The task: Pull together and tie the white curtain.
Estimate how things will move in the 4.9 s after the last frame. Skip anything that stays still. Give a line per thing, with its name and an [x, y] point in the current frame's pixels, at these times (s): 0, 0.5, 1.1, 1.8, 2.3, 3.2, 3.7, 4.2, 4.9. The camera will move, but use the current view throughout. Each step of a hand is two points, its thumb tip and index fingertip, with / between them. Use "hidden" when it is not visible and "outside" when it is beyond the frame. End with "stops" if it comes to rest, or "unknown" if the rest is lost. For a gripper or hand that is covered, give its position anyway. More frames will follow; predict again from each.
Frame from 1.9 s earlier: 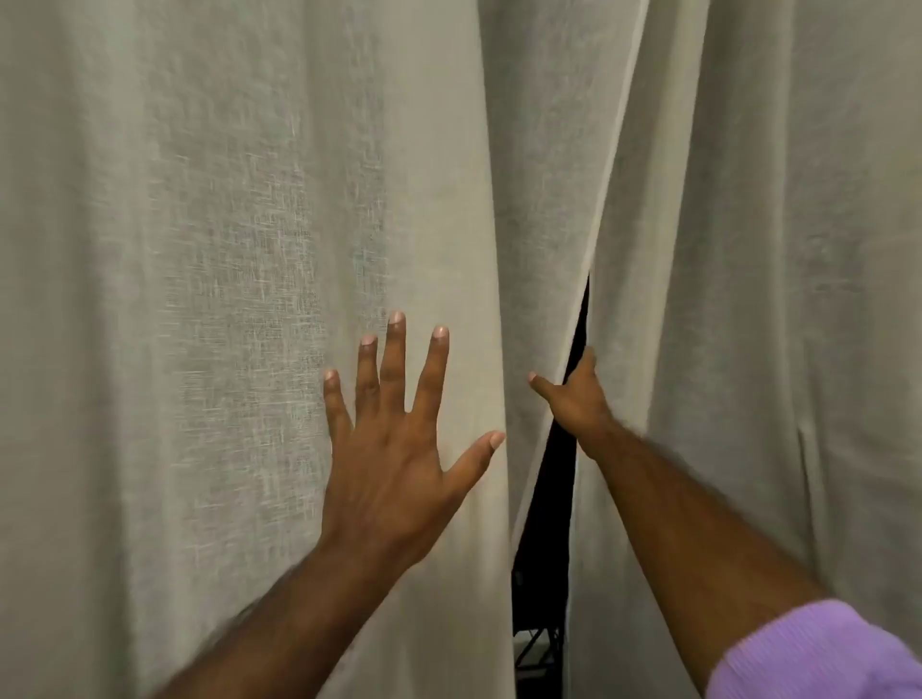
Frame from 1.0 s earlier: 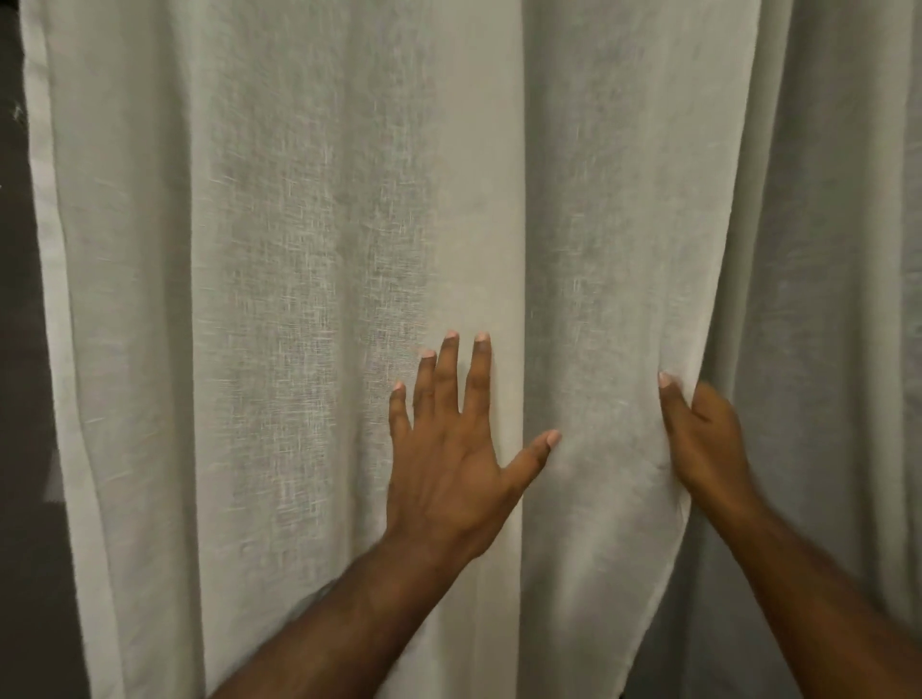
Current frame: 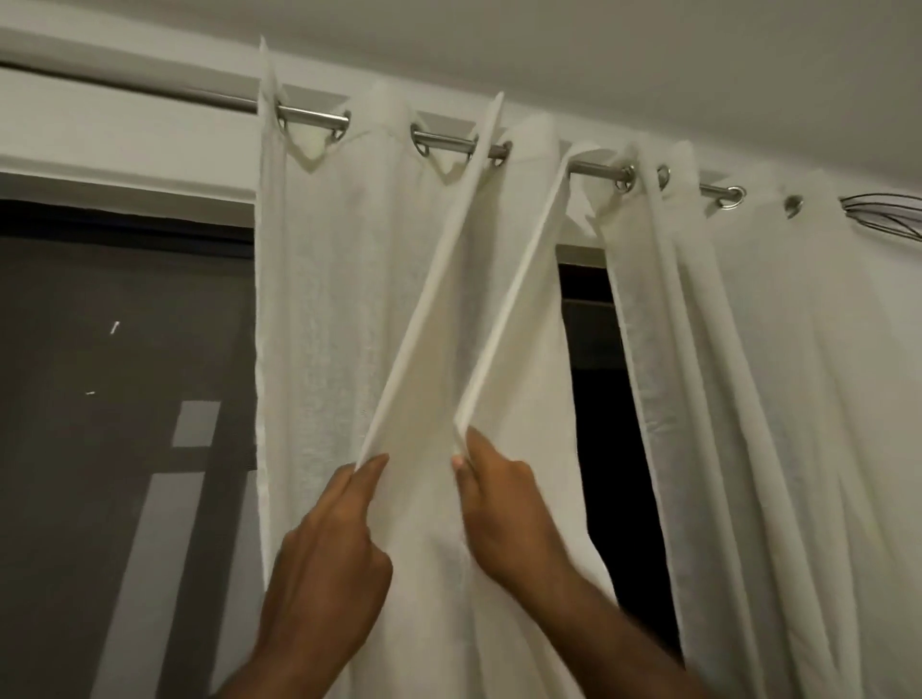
white curtain: [418, 418] [399, 422] [524, 428] [381, 430] [191, 403] [211, 431] [245, 427] [204, 446] outside
left hand: [347, 529]/[382, 443] [533, 513]/[478, 504] [615, 500]/[613, 504] [418, 504]/[445, 445] [245, 506]/[288, 442] [380, 510]/[403, 469] [425, 538]/[443, 522] [222, 529]/[168, 431] [10, 511]/[60, 471]
right hand: [457, 449]/[447, 427] [572, 442]/[535, 420] [611, 452]/[577, 471] [489, 457]/[475, 456] [291, 418]/[288, 452] [484, 497]/[464, 478] [407, 461]/[401, 474] [410, 485]/[406, 488] [68, 490]/[47, 492]

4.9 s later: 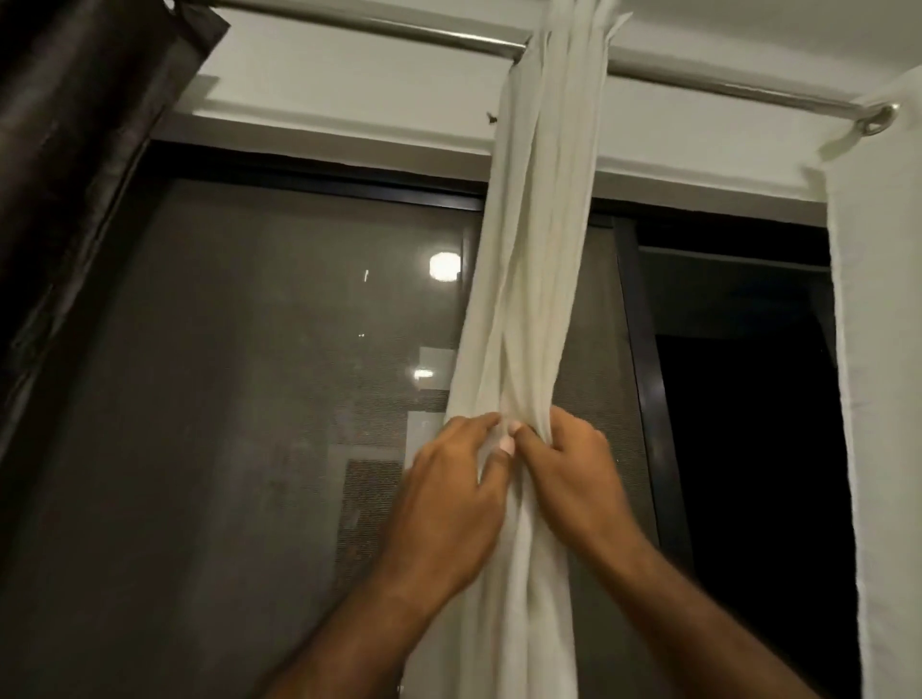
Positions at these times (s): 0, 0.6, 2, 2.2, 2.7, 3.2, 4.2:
white curtain: [511, 368] [605, 445] outside outside outside outside outside
left hand: [506, 431]/[506, 400] [638, 469]/[590, 415] outside outside outside outside outside
right hand: [520, 418]/[498, 419] [606, 514]/[603, 519] outside outside outside outside outside

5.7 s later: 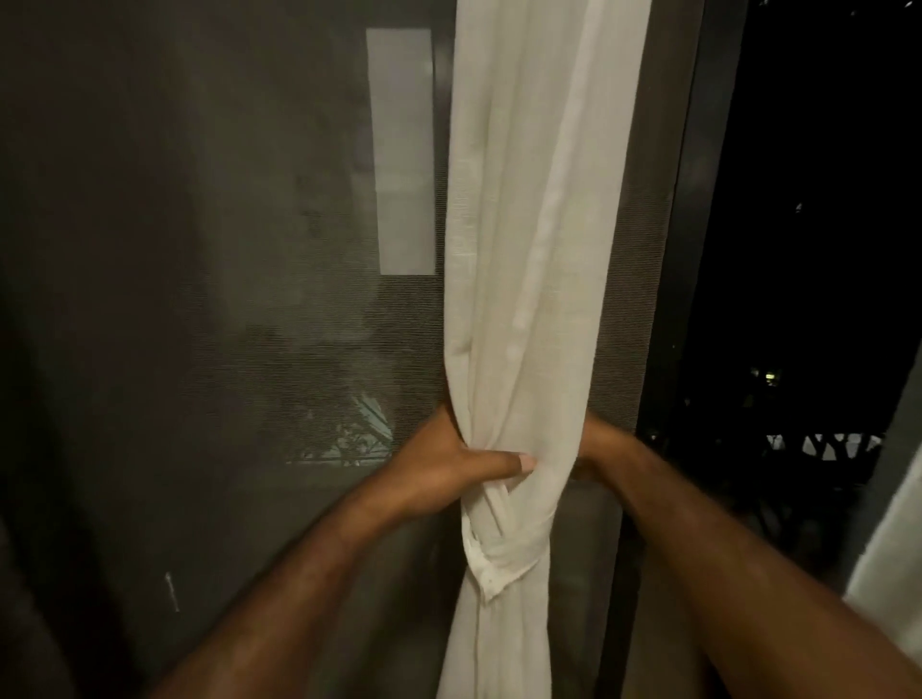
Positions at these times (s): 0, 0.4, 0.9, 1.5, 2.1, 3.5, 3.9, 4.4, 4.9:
white curtain: [521, 353] [515, 355] [534, 370] [503, 375] [512, 375] [533, 386] [544, 417] [563, 401] [648, 414]
left hand: [541, 469]/[502, 384] [525, 455]/[494, 399] [480, 514]/[482, 492] [502, 436]/[504, 454] [517, 457]/[513, 475] [525, 489]/[538, 477] [543, 489]/[544, 480] [620, 474]/[614, 485] outside
right hand: [529, 438]/[512, 424] [518, 389]/[512, 389] [509, 471]/[530, 426] [489, 504]/[496, 470] [511, 518]/[517, 477] [576, 533]/[554, 549] [590, 579]/[576, 595] [666, 517]/[644, 499] outside

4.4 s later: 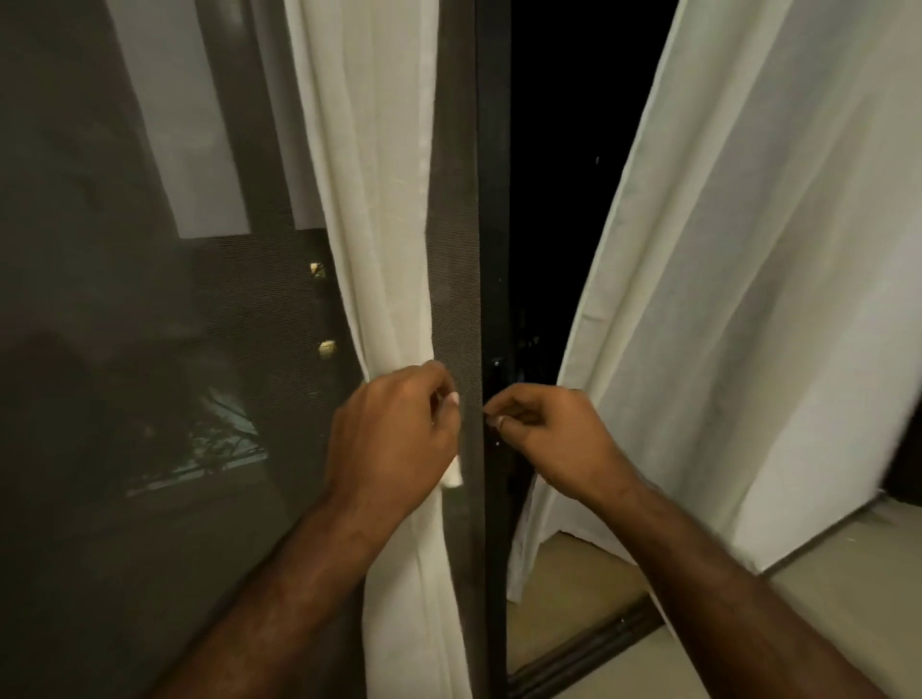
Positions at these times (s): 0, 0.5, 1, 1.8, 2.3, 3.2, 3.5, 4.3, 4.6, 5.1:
white curtain: [396, 331] [470, 329] stops
white curtain: [735, 303] [735, 303] [735, 303] [735, 303] outside outside outside outside outside outside
left hand: [456, 387]/[454, 397] [725, 318]/[721, 327] [835, 266]/[831, 269] [816, 150]/[770, 132] [814, 120]/[805, 119] outside/[894, 11] outside/[817, 15] outside outside outside
right hand: [502, 416]/[485, 406] [853, 341]/[829, 330] outside outside outside outside outside/[829, 4] outside outside outside

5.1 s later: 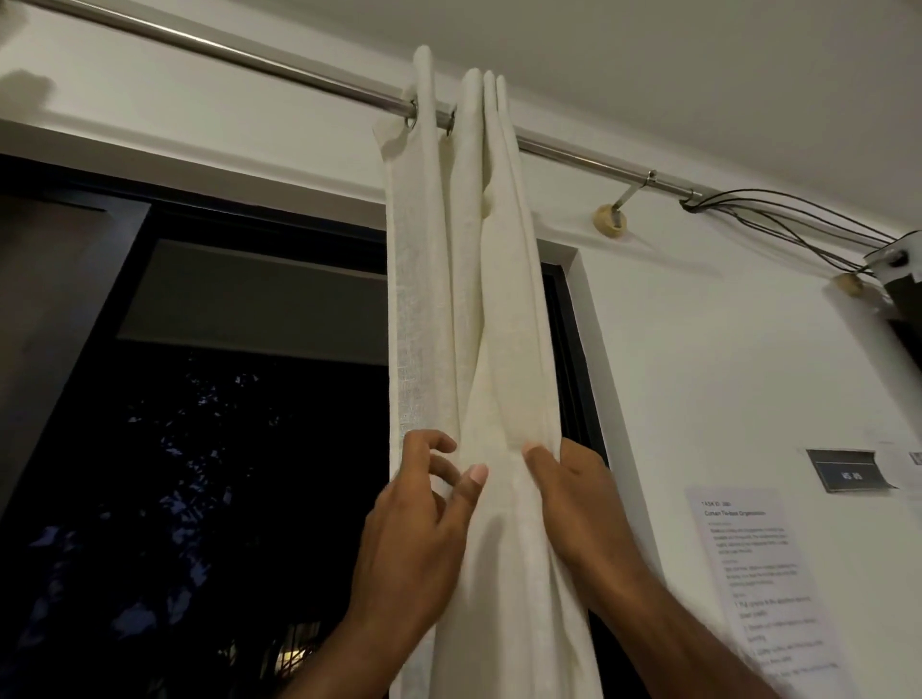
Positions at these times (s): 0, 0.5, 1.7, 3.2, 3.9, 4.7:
white curtain: [475, 396] [504, 415] [470, 398] [302, 447] outside outside
left hand: [490, 467]/[462, 446] [490, 457]/[447, 444] [509, 416]/[513, 434] [178, 528]/[201, 497] outside outside
right hand: [537, 441]/[510, 451] [590, 435]/[568, 440] [522, 433]/[501, 461] [151, 456]/[176, 485] outside outside

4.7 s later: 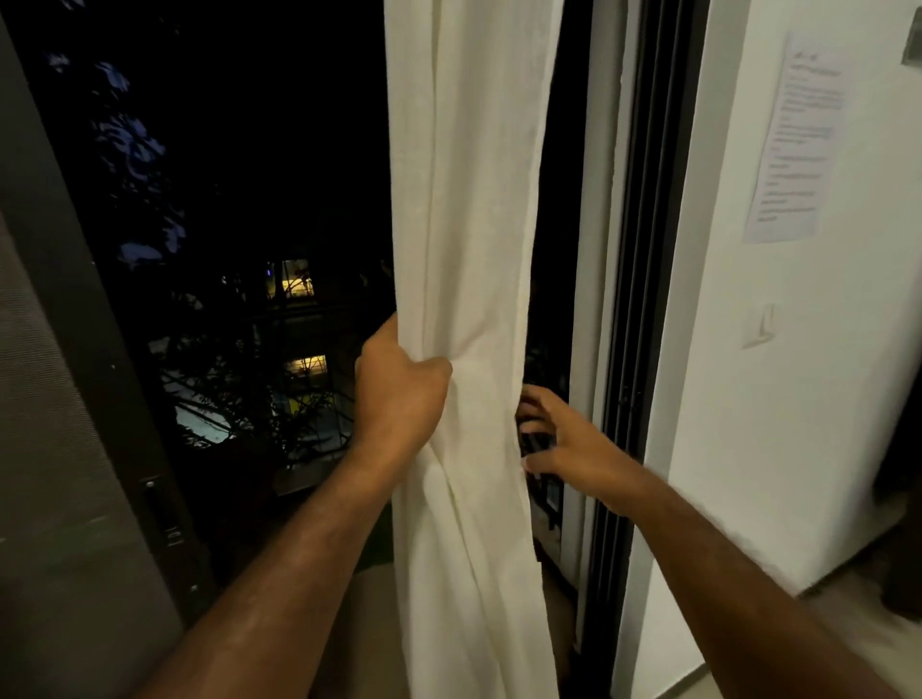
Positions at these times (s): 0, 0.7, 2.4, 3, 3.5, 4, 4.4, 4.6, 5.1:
white curtain: [464, 346] [442, 361] [463, 379] [440, 383] [434, 394] [443, 403] [441, 393] [429, 391] [388, 404]
left hand: [437, 364]/[446, 324] [415, 411]/[404, 359] [447, 397]/[439, 400] [424, 384]/[426, 390] [416, 393]/[421, 401] [411, 413]/[415, 406] [497, 444]/[430, 387] [464, 424]/[427, 395] [390, 436]/[401, 408]
right hand: [521, 469]/[507, 400] [492, 500]/[470, 476] [438, 424]/[461, 427] [426, 546]/[436, 505] [535, 450]/[504, 381] [532, 389]/[517, 401] [460, 408]/[438, 411] [459, 408]/[446, 399] [458, 432]/[467, 400]

